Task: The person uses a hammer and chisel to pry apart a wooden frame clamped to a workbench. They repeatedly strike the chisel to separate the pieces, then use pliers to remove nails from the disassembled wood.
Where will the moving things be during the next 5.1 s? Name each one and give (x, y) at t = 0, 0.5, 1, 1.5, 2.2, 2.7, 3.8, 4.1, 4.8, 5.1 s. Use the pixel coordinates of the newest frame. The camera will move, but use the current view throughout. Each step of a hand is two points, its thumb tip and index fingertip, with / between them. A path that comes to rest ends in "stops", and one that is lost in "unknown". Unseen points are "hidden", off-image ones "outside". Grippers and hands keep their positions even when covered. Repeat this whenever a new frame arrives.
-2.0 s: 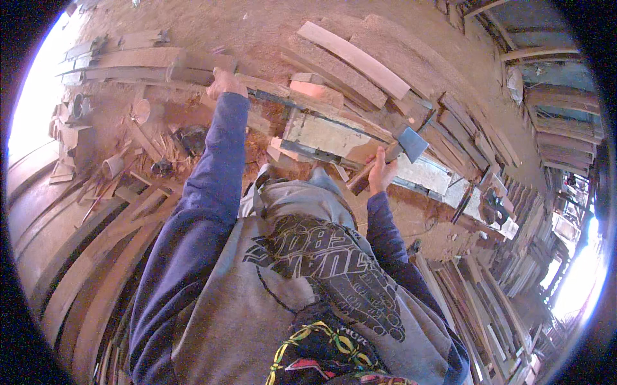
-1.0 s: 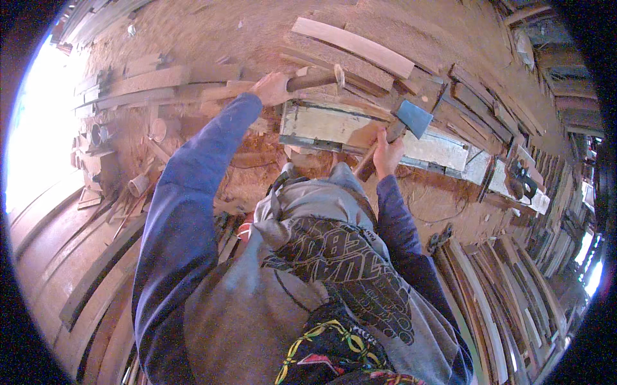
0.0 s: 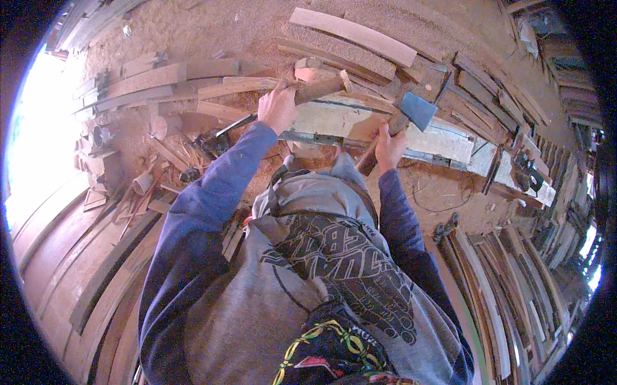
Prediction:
wooden-handled chisel: (287, 99) (286, 88) (276, 79) (264, 80) (260, 79) (379, 32) (473, 172) (474, 175) (473, 173) (472, 169)
hatchet with wooden handle: (399, 123) (396, 125) (393, 122) (472, 171) (467, 171) (472, 173) (479, 234) (490, 237) (507, 253) (519, 287)
left hand: (292, 103)/(292, 93) (293, 96)/(281, 91) (283, 94)/(269, 87) (276, 91)/(264, 92) (275, 88)/(258, 90) (396, 39)/(387, 40) (473, 189)/(480, 170) stops
right hand: (381, 124)/(386, 125) (376, 122)/(379, 131) (372, 120)/(378, 123) (459, 167)/(457, 166) (463, 169)/(462, 171) (467, 169)/(465, 172) (473, 229)/(472, 231) (482, 231)/(481, 232) (502, 246)/(500, 247) (517, 276)/(519, 269)

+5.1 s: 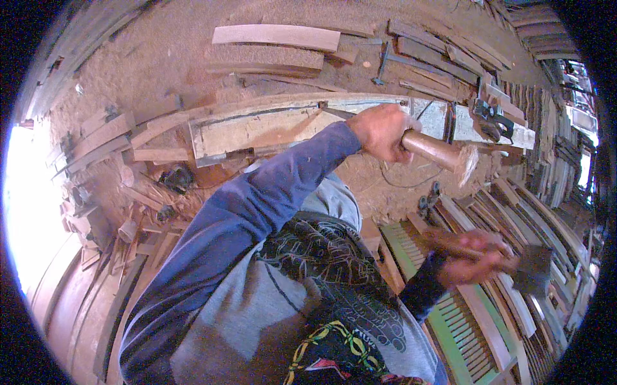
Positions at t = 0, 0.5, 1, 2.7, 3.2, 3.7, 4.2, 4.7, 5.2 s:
wooden-handled chisel: (400, 138) (397, 140) (400, 155) (302, 108) (302, 109) (217, 97) (168, 155) (181, 148) (178, 143)
hatchet with wooden handle: (499, 262) (469, 208) (481, 242) (426, 150) (418, 129) stops
left hand: (405, 158)/(409, 140) (402, 160)/(408, 140) (399, 170)/(406, 154) (307, 116)/(310, 97) (299, 116)/(301, 107) (223, 109)/(221, 87) (174, 165)/(179, 156) (177, 154)/(184, 144) (174, 147)/(177, 135)
right hand: (492, 249)/(496, 238) (474, 220)/(475, 217) (470, 234)/(472, 235) (416, 153)/(420, 155) (411, 131)/(423, 128) (334, 112)/(339, 103) (324, 103)/(328, 100) (331, 100)/(335, 99) (360, 103)/(364, 103)

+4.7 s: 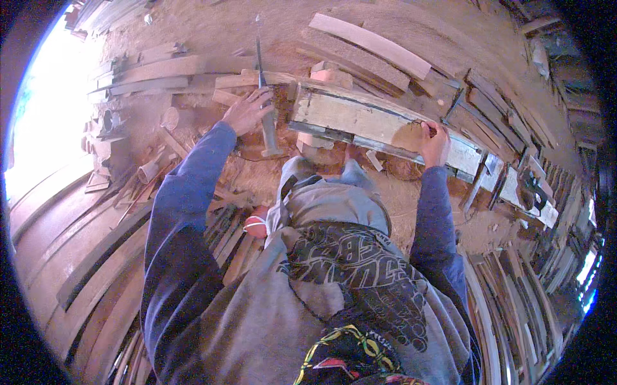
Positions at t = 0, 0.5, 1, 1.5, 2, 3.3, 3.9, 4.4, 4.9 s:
wooden-handled chisel: (266, 108) (269, 101) (265, 91) stops
black pincers with orange bands: (498, 186) (498, 186) (498, 186) (498, 182) (505, 204) (437, 151) (447, 126) (448, 117) (449, 119)
left hand: (260, 112)/(271, 106) (263, 103)/(272, 93) (326, 100)/(326, 88) (411, 126)/(413, 122) (417, 129)/(416, 124) (426, 151)/(428, 161) (430, 145)/(437, 158) (437, 134)/(449, 139) (433, 135)/(443, 139)
right hand: (426, 124)/(428, 125) (445, 137)/(447, 137) (497, 194)/(506, 198) (488, 195)/(494, 195) (506, 204)/(504, 203) (446, 183)/(436, 163) (465, 143)/(448, 134) (464, 138)/(446, 132) (455, 117)/(442, 131)

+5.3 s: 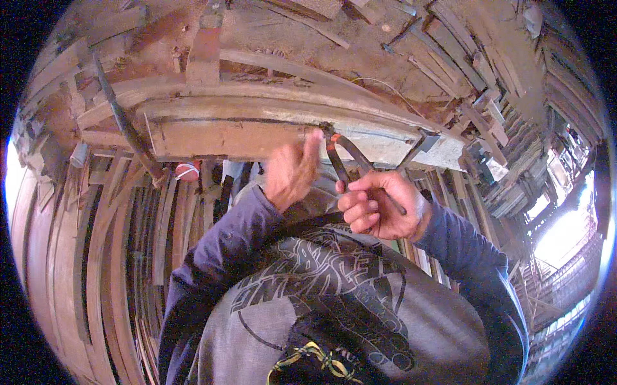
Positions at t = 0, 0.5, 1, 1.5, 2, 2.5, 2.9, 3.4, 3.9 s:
black pincers with orange bands: (350, 164) (342, 161) (340, 167) (401, 179) (421, 181) (431, 173) stops
left hand: (322, 141)/(317, 150) (290, 94)/(280, 77) (321, 136)/(320, 131) (272, 87)/(267, 82) (276, 91)/(271, 87) (278, 94)/(271, 90) (275, 97)/(269, 92) stops
right hand: (354, 184)/(351, 189) (353, 206)/(347, 196) (348, 211)/(340, 189) (398, 212)/(398, 185) (432, 201)/(415, 180) (454, 192)/(428, 169) (450, 195)/(421, 171) (451, 197)/(421, 173) (454, 190)/(421, 165)

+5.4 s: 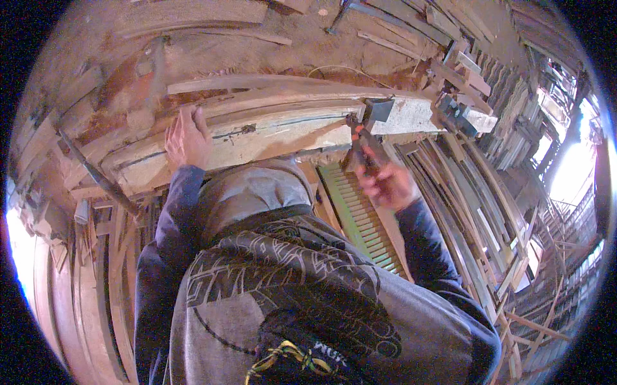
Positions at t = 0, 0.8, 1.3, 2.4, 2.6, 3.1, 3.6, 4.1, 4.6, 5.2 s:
black pincers with orange bands: (367, 147) (284, 163) (218, 192) (167, 221) (174, 217) (186, 219) (166, 235) (147, 226) (143, 249) (133, 256)
small nail: hidden (232, 153) (172, 200) hidden hidden hidden hidden hidden hidden hidden
left hand: (200, 110)/(193, 109) (214, 168)/(219, 157) (168, 203)/(172, 200) (234, 233)/(240, 228) (220, 203)/(227, 201) (167, 204)/(165, 200) (120, 194)/(110, 189) (124, 188)/(117, 182) (137, 236)/(153, 231) (127, 237)/(143, 226)
right hand: (380, 174)/(360, 151) (311, 192)/(294, 170) (260, 213)/(224, 194) (195, 238)/(174, 217) (207, 234)/(184, 218) (214, 238)/(200, 225) (187, 249)/(174, 240) (165, 243)/(151, 229) (148, 278)/(135, 264) (138, 279)/(127, 272)

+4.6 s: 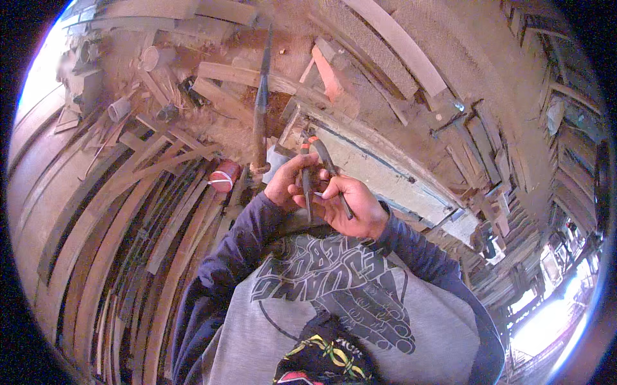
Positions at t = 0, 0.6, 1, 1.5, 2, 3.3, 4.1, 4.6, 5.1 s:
black pincers with orange bands: (318, 168) (319, 165) (326, 146) (331, 162) (328, 178) (317, 146) (317, 140) (322, 164) (346, 171)
left hand: (306, 154)/(321, 165) (311, 145)/(337, 154) (296, 134)/(319, 136) (327, 159)/(329, 153) (320, 155)/(341, 166) (309, 138)/(330, 145) (294, 131)/(312, 141) (321, 165)/(329, 162) (306, 158)/(304, 143)
right hand: (326, 194)/(309, 172) (338, 184)/(311, 170) (353, 151)/(334, 130) (348, 168)/(340, 158) (354, 195)/(345, 186) (346, 166)/(331, 141) (318, 112)/(305, 115) (318, 167)/(324, 172) (365, 215)/(357, 213)

